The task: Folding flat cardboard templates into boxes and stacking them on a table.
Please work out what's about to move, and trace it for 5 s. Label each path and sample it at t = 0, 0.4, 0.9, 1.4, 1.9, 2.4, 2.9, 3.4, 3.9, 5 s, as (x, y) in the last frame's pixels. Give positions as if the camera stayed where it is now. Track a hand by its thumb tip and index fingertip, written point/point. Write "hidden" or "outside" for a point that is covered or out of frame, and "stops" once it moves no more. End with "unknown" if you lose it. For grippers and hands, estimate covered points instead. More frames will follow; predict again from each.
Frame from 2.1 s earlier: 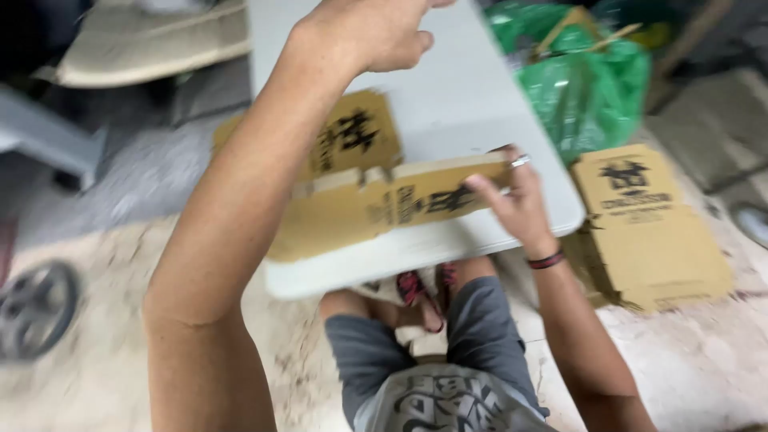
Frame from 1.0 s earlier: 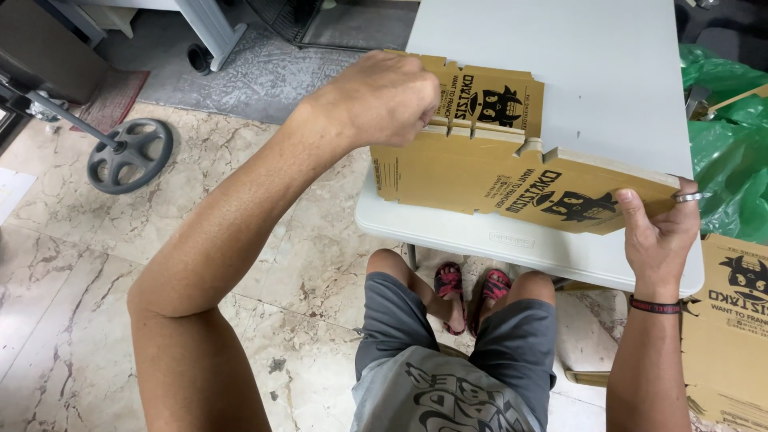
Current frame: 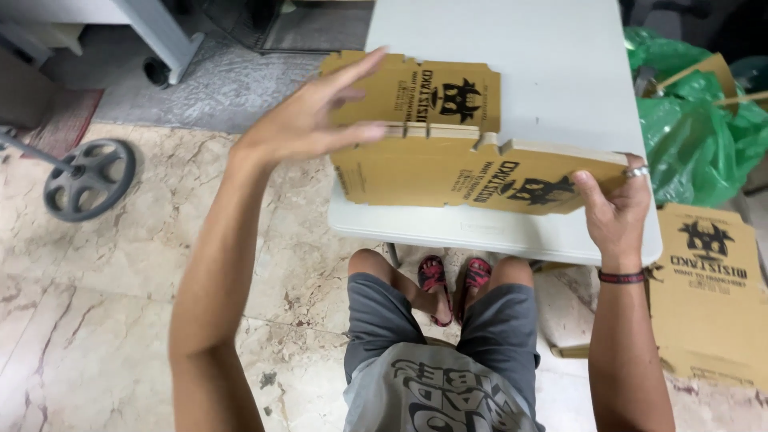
bundle of flat printed cardboard box templates: (482, 169) (463, 168) (466, 165) (440, 310) (424, 325) (417, 324) (413, 344) (415, 348) (431, 346) (439, 351)
left hand: (382, 130)/(385, 47) (374, 180)/(359, 151) (377, 193)/(366, 192) (358, 320)/(321, 359) (368, 297)/(364, 293) (345, 298)/(348, 297) (359, 324)/(338, 314) (425, 299)/(435, 325) (448, 282)/(427, 295) (394, 287)/(377, 310)
right hand: (580, 171)/(605, 149) (576, 169)/(598, 151) (574, 181)/(592, 165) (553, 328)/(561, 310) (457, 290)/(485, 270) (457, 274)/(482, 293) (452, 301)/(479, 310) (417, 339)/(455, 334) (431, 309)/(466, 307) (491, 374)/(471, 348)

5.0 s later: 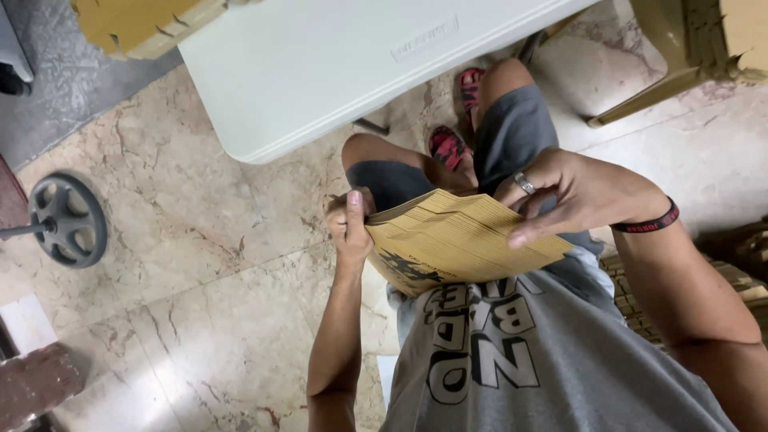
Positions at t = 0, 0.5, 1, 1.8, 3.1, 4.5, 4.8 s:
bundle of flat printed cardboard box templates: (444, 244) (446, 257) (444, 245) (439, 244) (434, 244) (424, 241) (421, 243)
left hand: (356, 194)/(355, 228) (347, 214)/(360, 244) (348, 205)/(366, 237) (353, 201)/(369, 236) (357, 203)/(371, 239) (359, 206)/(357, 239) (359, 205)/(357, 238)
right hand: (519, 248)/(481, 224) (505, 251)/(489, 250) (487, 250)/(457, 216) (479, 228)/(452, 215) (471, 248)/(445, 215) (466, 238)/(437, 191) (458, 207)/(431, 205)

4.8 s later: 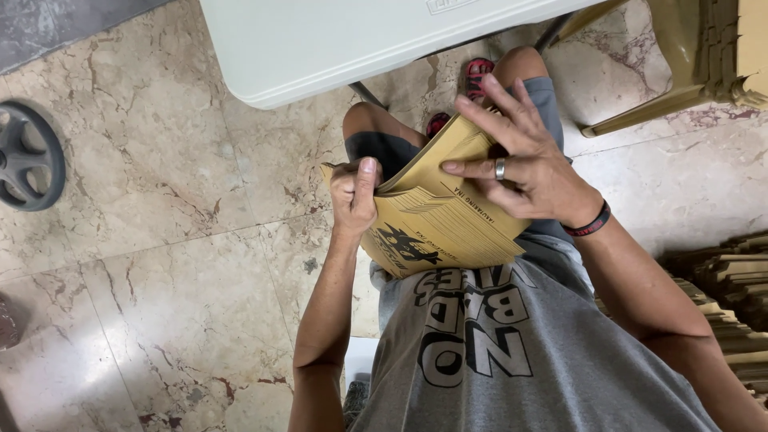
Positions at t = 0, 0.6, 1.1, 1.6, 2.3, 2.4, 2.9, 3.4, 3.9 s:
bundle of flat printed cardboard box templates: (430, 210) (429, 208) (424, 211) (424, 210) (422, 209) (422, 210) (426, 211) (463, 187) (495, 201)
left hand: (370, 162)/(361, 198) (370, 164)/(360, 200) (372, 164)/(361, 201) (372, 164)/(361, 201) (375, 162)/(364, 198) (375, 161)/(362, 197) (377, 163)/(368, 199) (537, 86)/(503, 118) (537, 164)/(524, 154)
right hand: (473, 176)/(447, 170) (467, 216)/(447, 167) (458, 240)/(435, 176) (457, 222)/(439, 174) (447, 226)/(432, 183) (451, 225)/(433, 184) (451, 206)/(442, 185) (574, 141)/(560, 137) (572, 160)/(565, 154)

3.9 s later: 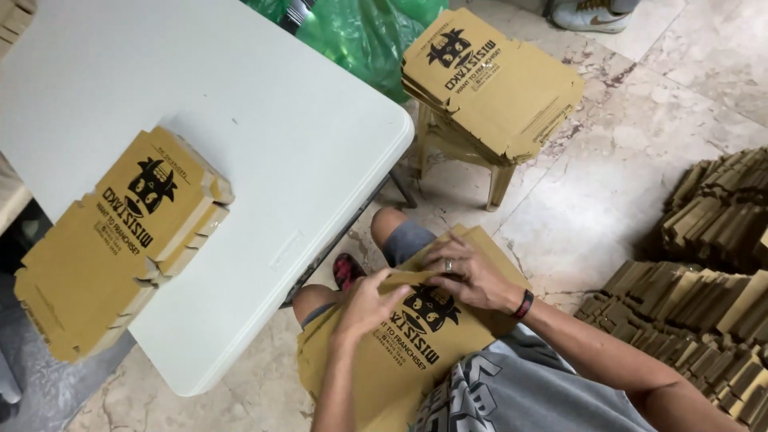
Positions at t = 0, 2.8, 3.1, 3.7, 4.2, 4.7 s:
bundle of flat printed cardboard box templates: (402, 342) (407, 316) (405, 320) (447, 323) (341, 292) (174, 266)
left hand: (408, 299)/(403, 294) (341, 353)/(327, 345) unknown
right hand: (429, 280)/(424, 279) (447, 266)/(453, 242) (450, 284)/(437, 254) (493, 294)/(467, 274) (455, 213)/(461, 187) (266, 162)/(251, 141)

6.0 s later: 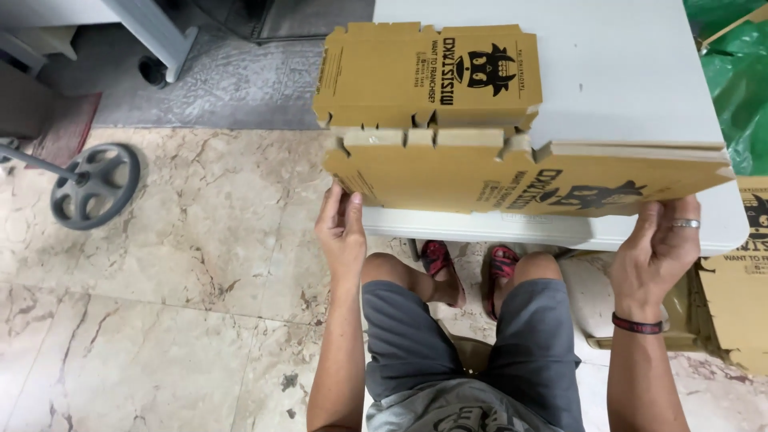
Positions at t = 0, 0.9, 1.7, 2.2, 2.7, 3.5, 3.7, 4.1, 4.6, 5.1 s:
bundle of flat printed cardboard box templates: (518, 174) (431, 168) (448, 81) (427, 68) (431, 87) (437, 85) (437, 85) (421, 85) stops
bundle of flat printed cardboard box templates: (738, 276) (738, 276) (738, 276) (738, 276) (738, 276) (738, 276) (738, 276) (738, 276) (738, 276) outside
left hand: (358, 197)/(343, 176) (357, 194)/(349, 177) (314, 107)/(314, 95) (322, 56)/(319, 41) (328, 82)/(303, 69) (342, 142)/(316, 107) (344, 143)/(314, 108) (339, 159)/(312, 129) (561, 305)/(566, 280) outside/(720, 305)
right hand: (656, 199)/(656, 181) (653, 197)/(655, 184) (626, 84)/(636, 77) (548, 43)/(556, 31) (538, 56)/(541, 76) (535, 120)/(543, 109) (535, 122)/(544, 107) (588, 153)/(592, 136) outside outside

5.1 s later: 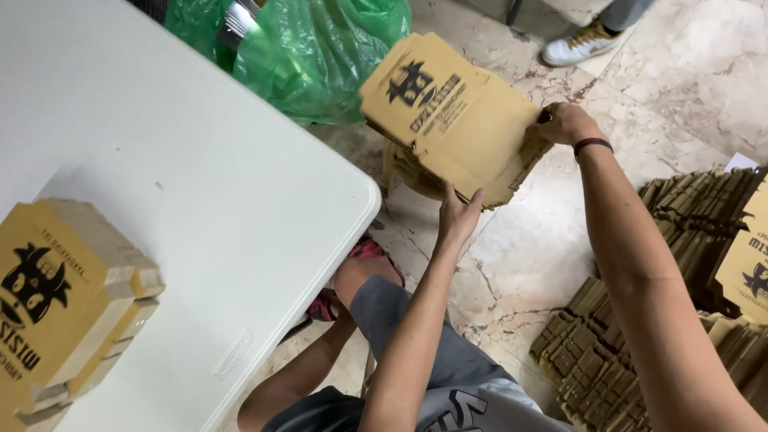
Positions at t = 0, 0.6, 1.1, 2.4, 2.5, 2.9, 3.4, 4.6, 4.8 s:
bundle of flat printed cardboard box templates: (456, 118) (456, 109) (449, 116) (461, 118) (461, 118) (459, 151) (525, 285) outside outside
left hand: (483, 192)/(445, 180) (481, 194)/(441, 185) (488, 204)/(472, 195) (474, 180)/(454, 189) (470, 181)/(453, 190) (437, 209)/(426, 222) (390, 248)/(450, 240) outside outside
right hand: (532, 127)/(541, 122) (533, 111)/(533, 109) (512, 117)/(523, 105) (506, 127)/(530, 102) (508, 123)/(523, 103) (502, 165)/(501, 161) (628, 305)/(602, 271) (445, 410)/(438, 392) (443, 389)/(438, 355)

